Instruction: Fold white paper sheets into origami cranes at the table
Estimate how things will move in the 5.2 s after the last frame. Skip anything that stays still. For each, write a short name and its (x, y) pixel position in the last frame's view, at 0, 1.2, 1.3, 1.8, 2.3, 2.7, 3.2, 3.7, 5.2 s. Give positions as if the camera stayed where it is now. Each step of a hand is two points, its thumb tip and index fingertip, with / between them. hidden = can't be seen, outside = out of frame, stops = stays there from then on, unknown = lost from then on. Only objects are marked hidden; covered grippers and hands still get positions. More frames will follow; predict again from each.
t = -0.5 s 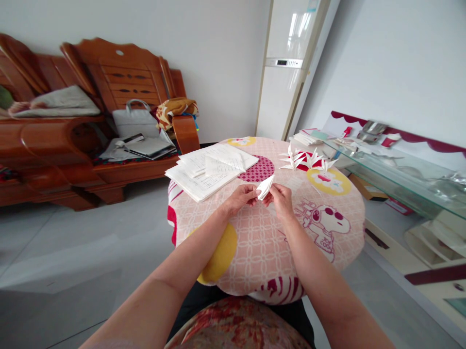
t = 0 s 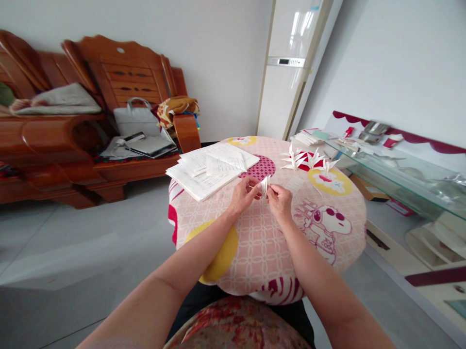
right hand: (268, 188)/(271, 199) (265, 185)/(267, 196) (266, 184)/(267, 196) (269, 184)/(268, 197) (268, 184)/(266, 195) (271, 182)/(268, 188) (273, 181)/(271, 186) (267, 183)/(265, 185) (275, 180)/(272, 187)

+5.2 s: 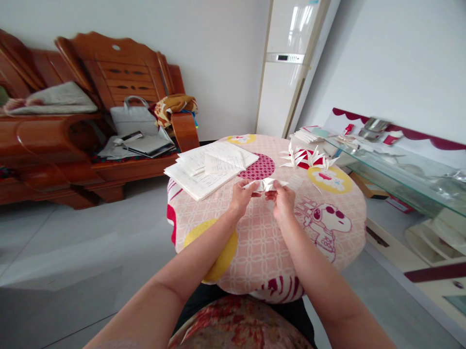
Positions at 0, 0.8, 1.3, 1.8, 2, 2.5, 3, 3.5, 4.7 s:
left hand: (261, 181)/(257, 188) (260, 184)/(254, 189) (259, 181)/(252, 188) (257, 179)/(251, 187) (257, 179)/(250, 187) (258, 181)/(252, 188) (257, 184)/(257, 184) (260, 187)/(254, 192) (253, 197)/(261, 186)

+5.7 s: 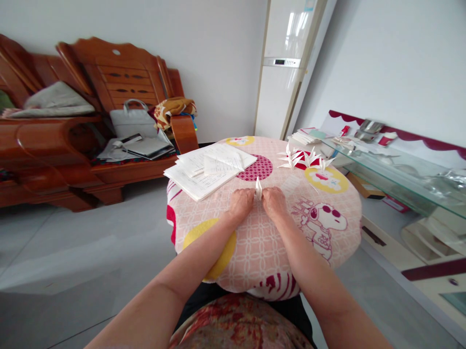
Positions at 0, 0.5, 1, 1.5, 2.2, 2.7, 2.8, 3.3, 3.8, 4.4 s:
left hand: (251, 195)/(253, 197) (251, 194)/(255, 191) (251, 194)/(253, 193) (253, 194)/(254, 193) (251, 193)/(258, 189) stops

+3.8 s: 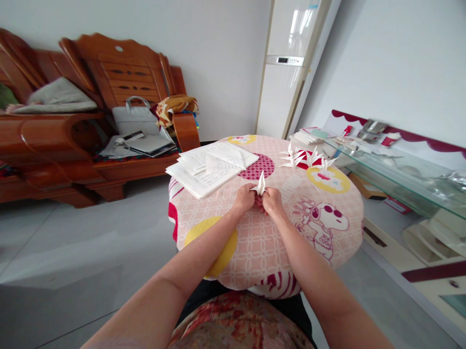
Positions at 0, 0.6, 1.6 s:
right hand: (264, 194)/(256, 196) (270, 192)/(265, 192) (267, 197)/(264, 190)

